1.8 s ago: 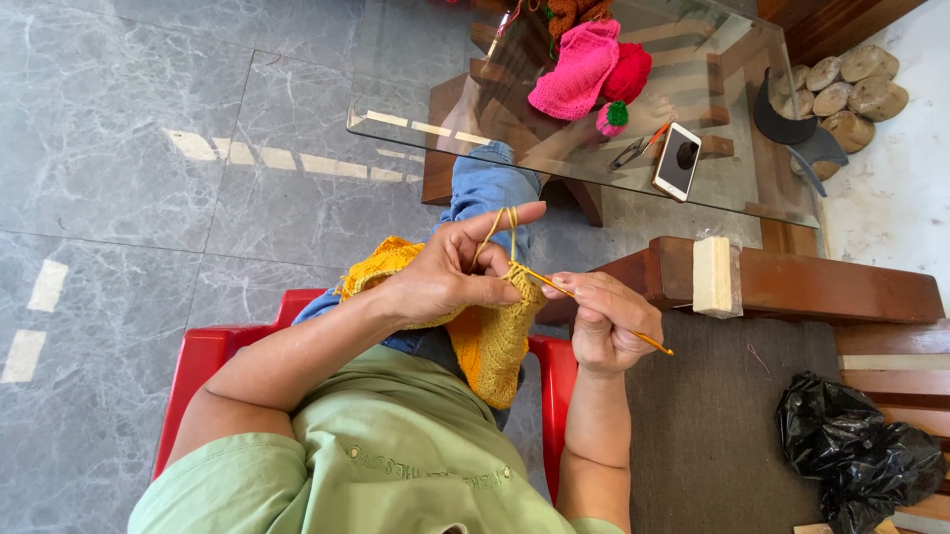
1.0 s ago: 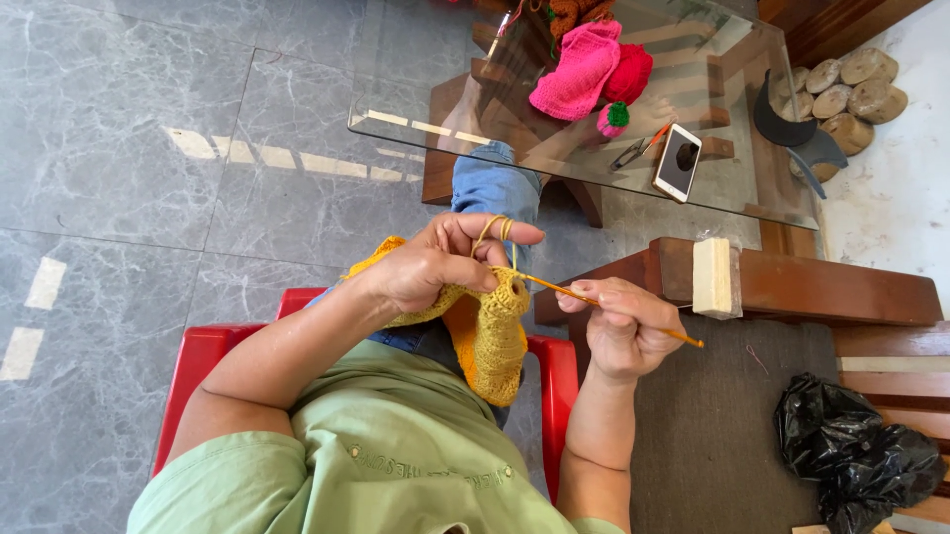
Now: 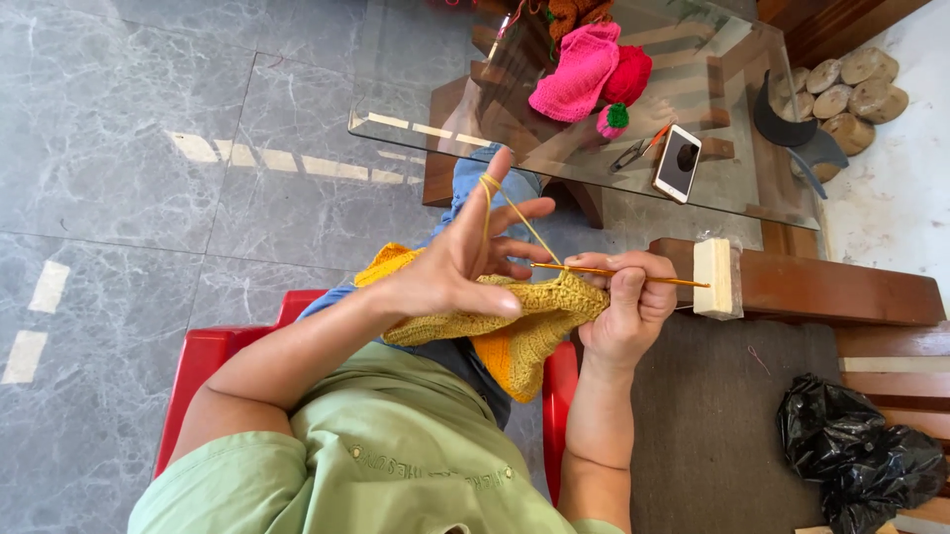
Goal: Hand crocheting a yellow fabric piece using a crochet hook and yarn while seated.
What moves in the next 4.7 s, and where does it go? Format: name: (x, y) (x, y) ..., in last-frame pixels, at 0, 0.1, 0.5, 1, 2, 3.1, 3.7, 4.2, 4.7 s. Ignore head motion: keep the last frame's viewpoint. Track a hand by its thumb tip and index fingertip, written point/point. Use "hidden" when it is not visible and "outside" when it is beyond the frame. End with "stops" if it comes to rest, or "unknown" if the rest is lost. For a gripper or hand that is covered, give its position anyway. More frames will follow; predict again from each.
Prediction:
orange crochet hook: (620, 274) (623, 277) (611, 300) (615, 282) (544, 301) (564, 290) (576, 284) (605, 310) (565, 273)
yellow crocheted fabric piece: (502, 316) (503, 316) (499, 312) (497, 315) (483, 316) stops
left hand: (518, 319)/(506, 156) (538, 323)/(497, 151) (542, 298)/(531, 170) (521, 291)/(531, 180) (510, 266)/(506, 169) (529, 293)/(536, 198) (526, 279)/(520, 189) (521, 277)/(535, 208) (533, 294)/(542, 199)
right hand: (641, 266)/(618, 267) (637, 271)/(612, 270) (633, 317)/(625, 294) (648, 281)/(621, 273) (527, 290)/(532, 272) (563, 294)/(552, 277) (580, 295)/(562, 268) (612, 314)/(596, 297) (583, 275)/(562, 269)

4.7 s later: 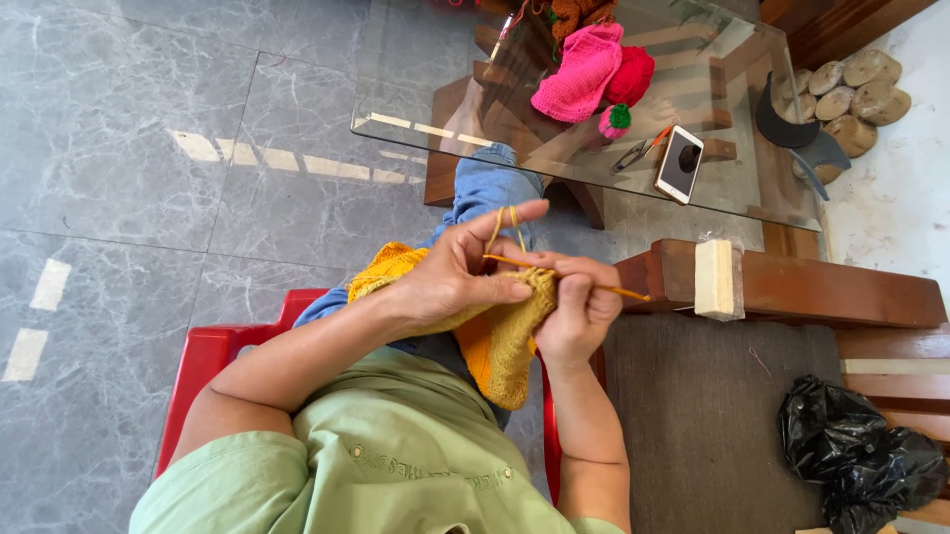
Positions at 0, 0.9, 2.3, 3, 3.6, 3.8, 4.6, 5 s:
orange crochet hook: (567, 276) (569, 283) (607, 309) (553, 289) (591, 271) (594, 273) (548, 291) (595, 306)
left hand: (535, 297)/(544, 203) (535, 285)/(514, 179) (494, 294)/(540, 236) (519, 271)/(532, 203) (512, 275)/(530, 219) (508, 275)/(530, 220) (530, 275)/(528, 201) (509, 267)/(521, 228)
right hand: (585, 279)/(564, 272) (562, 297)/(558, 270) (615, 318)/(595, 302) (541, 290)/(545, 275) (623, 270)/(601, 265) (625, 271)/(605, 265) (533, 303)/(539, 281) (607, 295)/(593, 295)

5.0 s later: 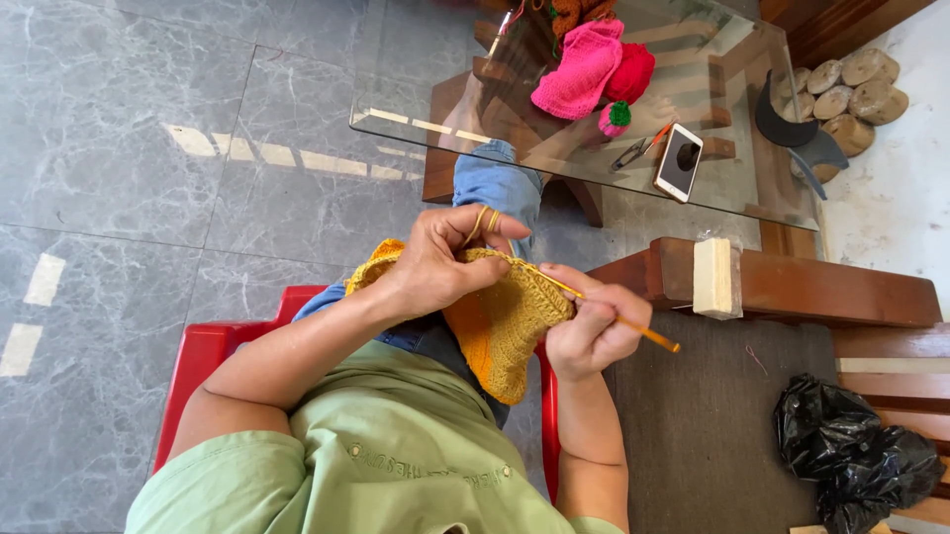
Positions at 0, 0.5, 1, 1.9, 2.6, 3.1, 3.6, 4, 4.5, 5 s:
orange crochet hook: (597, 304) (567, 267) (576, 283) (600, 306) (581, 271) (563, 281) (594, 302) (591, 314) (588, 313) (593, 306)
left hand: (511, 265)/(523, 226) (524, 282)/(534, 230) (542, 272)/(524, 177) (518, 260)/(532, 206) (539, 288)/(514, 164) (529, 258)/(514, 179) (520, 271)/(525, 199) (500, 274)/(531, 216) (478, 272)/(518, 233) (494, 273)/(525, 233)
right hand: (609, 294)/(595, 293) (585, 262)/(565, 261) (576, 277)/(571, 266) (606, 312)/(585, 295) (610, 275)/(587, 265) (553, 294)/(556, 271) (601, 312)/(590, 288) (599, 325)/(586, 303) (597, 328)/(578, 306) (600, 317)/(584, 296)

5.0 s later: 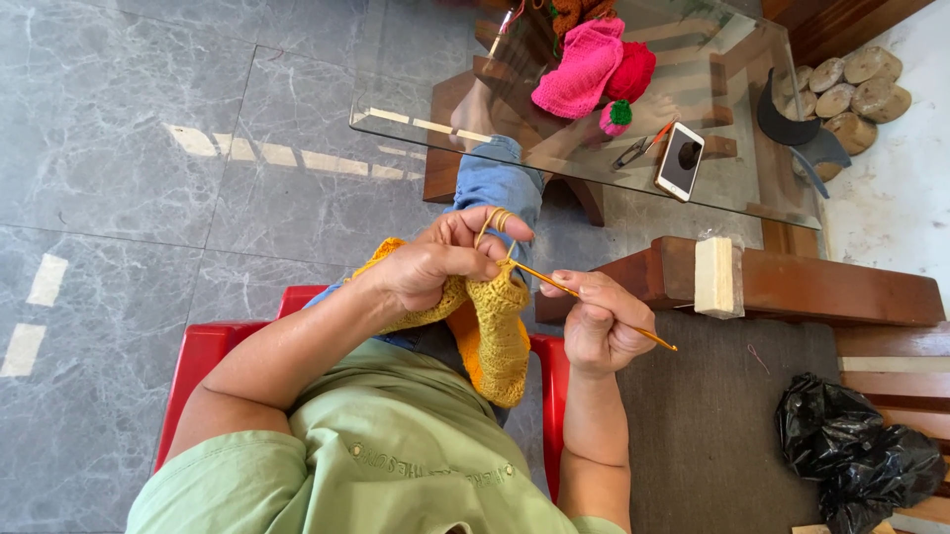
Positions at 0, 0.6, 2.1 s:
orange crochet hook: (592, 304) (595, 274) (596, 269)
left hand: (494, 271)/(525, 231) (526, 273)/(532, 196) (509, 281)/(525, 196)
right hand: (599, 315)/(583, 294) (628, 275)/(604, 270) (630, 269)/(606, 264)

